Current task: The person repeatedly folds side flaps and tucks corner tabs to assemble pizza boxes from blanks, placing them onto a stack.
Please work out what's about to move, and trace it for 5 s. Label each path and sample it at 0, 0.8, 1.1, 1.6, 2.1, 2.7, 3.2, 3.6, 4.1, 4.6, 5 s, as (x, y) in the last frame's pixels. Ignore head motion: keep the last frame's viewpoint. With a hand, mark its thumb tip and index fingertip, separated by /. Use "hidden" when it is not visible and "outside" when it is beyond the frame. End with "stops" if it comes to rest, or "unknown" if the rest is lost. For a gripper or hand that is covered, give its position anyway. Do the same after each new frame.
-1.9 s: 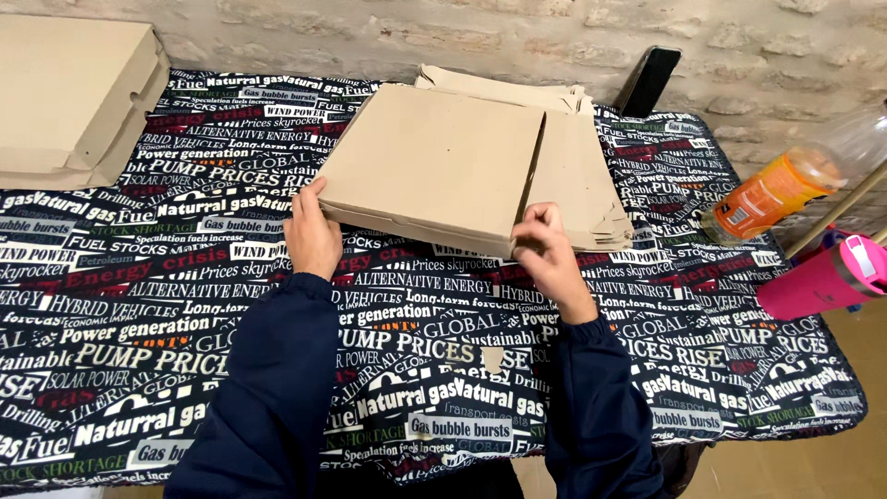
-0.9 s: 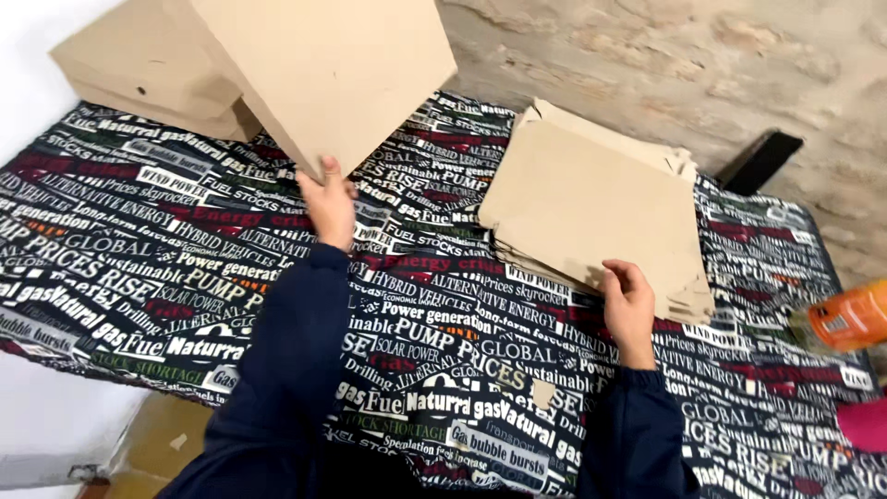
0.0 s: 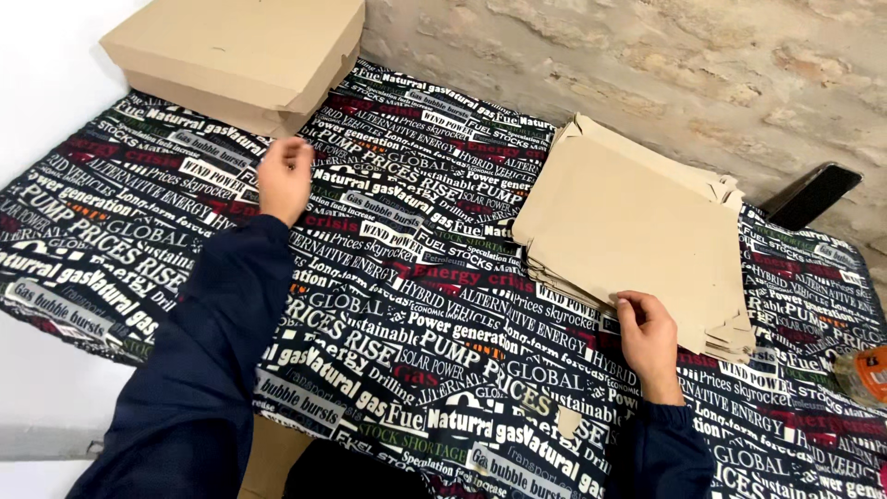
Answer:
cardboard pizza box blank: (635, 233) (635, 233) (638, 222) (643, 232) (645, 237) (649, 235) (651, 236) (651, 234) (653, 236) (658, 238) (660, 236)
left hand: (309, 148)/(304, 145) (433, 228)/(435, 211) (502, 257)/(502, 232) (512, 254)/(519, 245) (531, 262)/(533, 263) (526, 255)/(525, 249) (531, 261)/(536, 243) (526, 260)/(529, 246) (529, 258)/(529, 245) (538, 273)/(558, 247) (542, 279)/(564, 253)
right hand: (615, 302)/(613, 294) (600, 302)/(618, 287) (623, 296)/(626, 286) (649, 298)/(646, 296) (655, 302)/(664, 302) (620, 302)/(642, 288) (589, 304)/(616, 282) (589, 304)/(617, 282) (589, 305)/(616, 284) (587, 305)/(614, 285) (594, 304)/(609, 291)

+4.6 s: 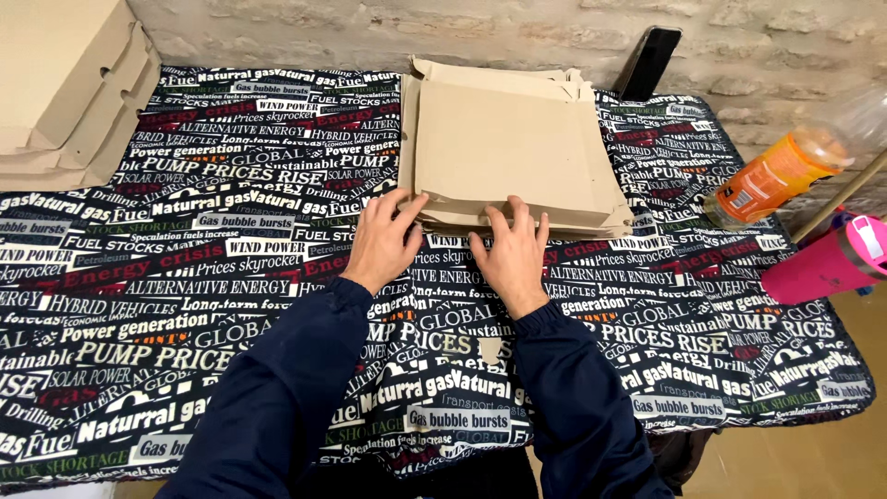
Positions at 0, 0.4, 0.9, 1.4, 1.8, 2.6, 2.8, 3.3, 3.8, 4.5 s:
cardboard pizza box blank: (509, 152) (510, 150) (506, 147) (508, 153) (507, 152) (504, 160) (497, 170) (451, 180) (475, 155) (478, 158)
left hand: (417, 227)/(424, 195) (423, 231)/(432, 199) (404, 211)/(400, 204) (412, 213)/(412, 206) (420, 218)/(420, 210) (404, 211)/(407, 194) (366, 197)/(379, 183) (344, 175)/(347, 184) (480, 273)/(495, 263) (368, 223)/(374, 206)
right hand: (473, 239)/(489, 211) (479, 236)/(488, 218) (486, 222)/(496, 226) (488, 218)/(499, 222) (481, 221)/(493, 225) (470, 228)/(479, 229) (457, 234)/(464, 236) (433, 261)/(442, 260) (544, 207)/(540, 199) (478, 234)/(483, 221)

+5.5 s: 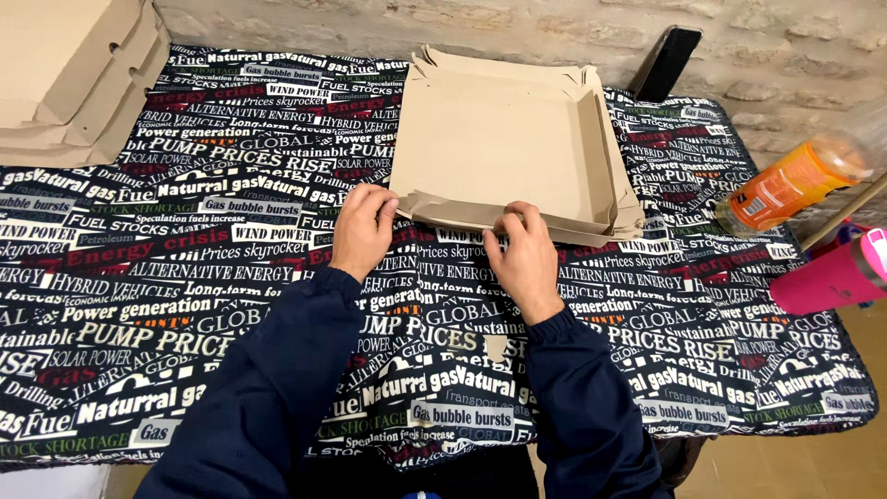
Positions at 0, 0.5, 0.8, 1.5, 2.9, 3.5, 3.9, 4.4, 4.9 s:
cardboard pizza box blank: (499, 155) (504, 151) (510, 151) (492, 154) (530, 150) (537, 153) (539, 153) (540, 152) (530, 155)
left hand: (394, 200)/(395, 201) (407, 202)/(418, 201) (409, 208)/(426, 201) (383, 202)/(382, 163) (429, 218)/(438, 211) (447, 234)/(464, 217) (413, 221)/(422, 206) (432, 221)/(431, 220) (441, 217)/(442, 213)
right hand: (487, 234)/(499, 233) (486, 236)/(499, 234) (485, 237)/(499, 235) (493, 235)/(493, 234) (496, 228)/(501, 210) (493, 230)/(502, 211) (478, 263)/(494, 234) (497, 227)/(503, 226) (481, 227)/(487, 228)

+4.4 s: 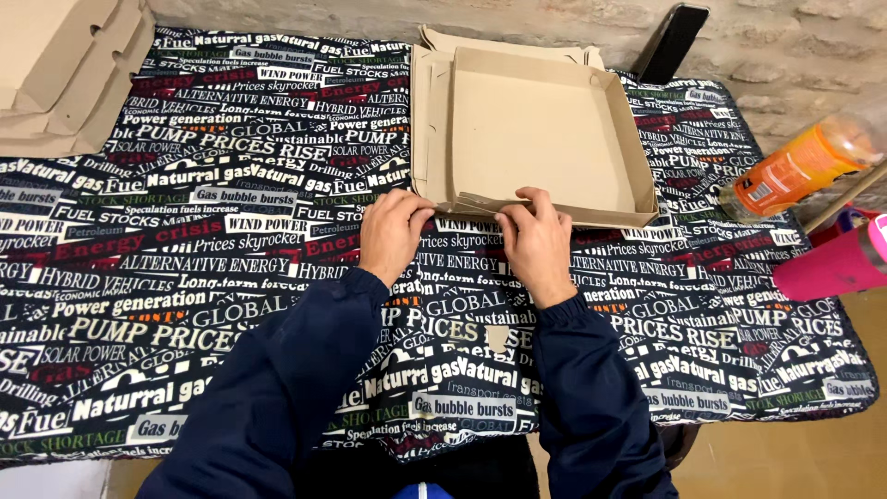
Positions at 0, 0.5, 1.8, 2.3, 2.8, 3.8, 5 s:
cardboard pizza box blank: (543, 139) (533, 142) (525, 142) (528, 140) (641, 103) (533, 136) (544, 137)
left hand: (432, 210)/(431, 210) (441, 206)/(442, 202) (417, 198)/(418, 190) (419, 199)/(420, 191) (423, 198)/(421, 192) (433, 204)/(422, 189) (457, 232)/(466, 192)
right hand: (499, 217)/(504, 216) (482, 216)/(488, 218) (479, 223)/(500, 210) (516, 207)/(515, 205) (685, 202)/(684, 199) (582, 200)/(574, 201) (491, 230)/(517, 188)

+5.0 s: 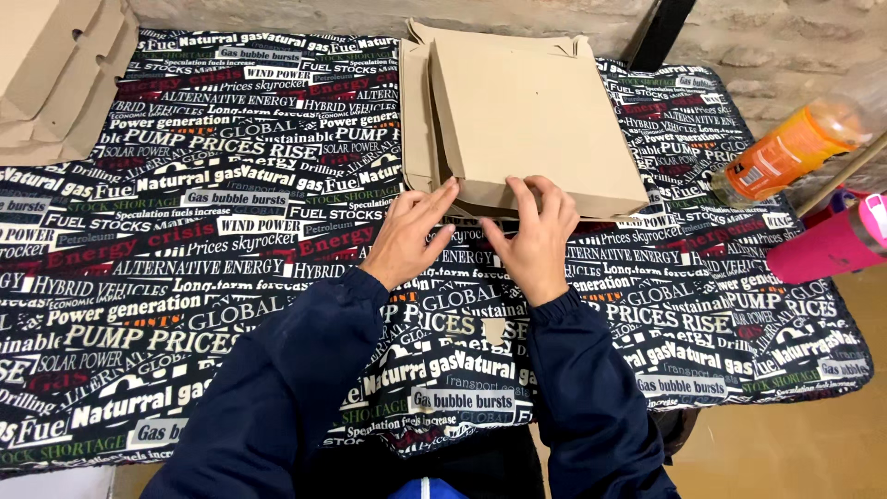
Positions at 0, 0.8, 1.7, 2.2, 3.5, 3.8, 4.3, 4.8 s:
cardboard pizza box blank: (535, 128) (525, 136) (485, 121) (482, 124) (79, 64) outside outside outside
left hand: (451, 226)/(459, 185) (440, 227)/(444, 183) (378, 191)/(367, 164) (376, 186)/(366, 163) (148, 133)/(124, 165) outside/(25, 128) (113, 113)/(91, 84) outside
right hand: (485, 223)/(509, 180) (485, 229)/(497, 183) (538, 196)/(601, 161) (566, 192)/(593, 165) (517, 207)/(510, 188) (504, 214)/(496, 205) (496, 219)/(490, 212) (494, 221)/(487, 216)

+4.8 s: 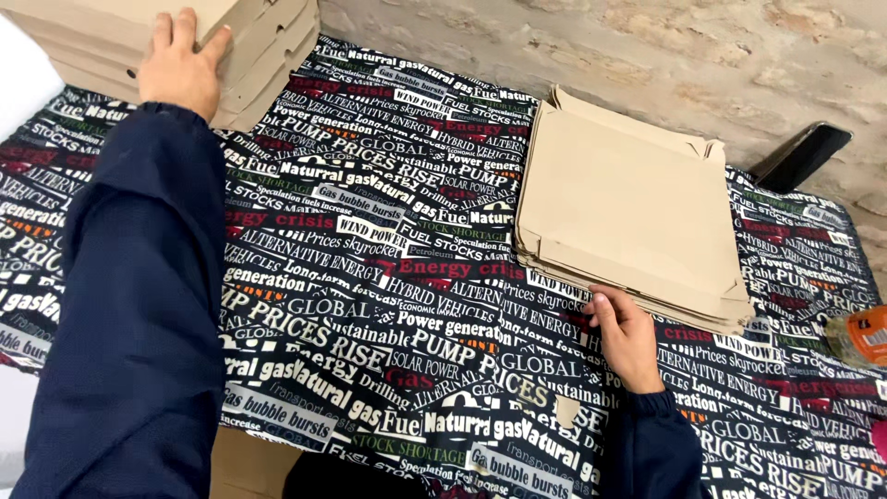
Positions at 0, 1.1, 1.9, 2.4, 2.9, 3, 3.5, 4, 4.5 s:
cardboard pizza box blank: (146, 17) (272, 20) stops
cardboard pizza box blank: (631, 205) (631, 205) (645, 199) (636, 206) (637, 210) (638, 213) (645, 213) (616, 226) (573, 193)
left hand: (212, 61)/(229, 34) (364, 187)/(338, 161) (518, 265)/(523, 230) (511, 261)/(517, 243) (523, 257)/(521, 253) (527, 259)/(527, 255) (531, 268)/(541, 249) (485, 234)/(489, 195) (528, 270)/(551, 255)
right hand: (597, 298)/(588, 289) (590, 295)/(592, 284) (616, 283)/(659, 256) (621, 274)/(626, 276) (603, 287)/(619, 278) (600, 290)/(614, 281) (611, 288)/(636, 269) (627, 289)/(615, 304) (670, 289)/(673, 274)

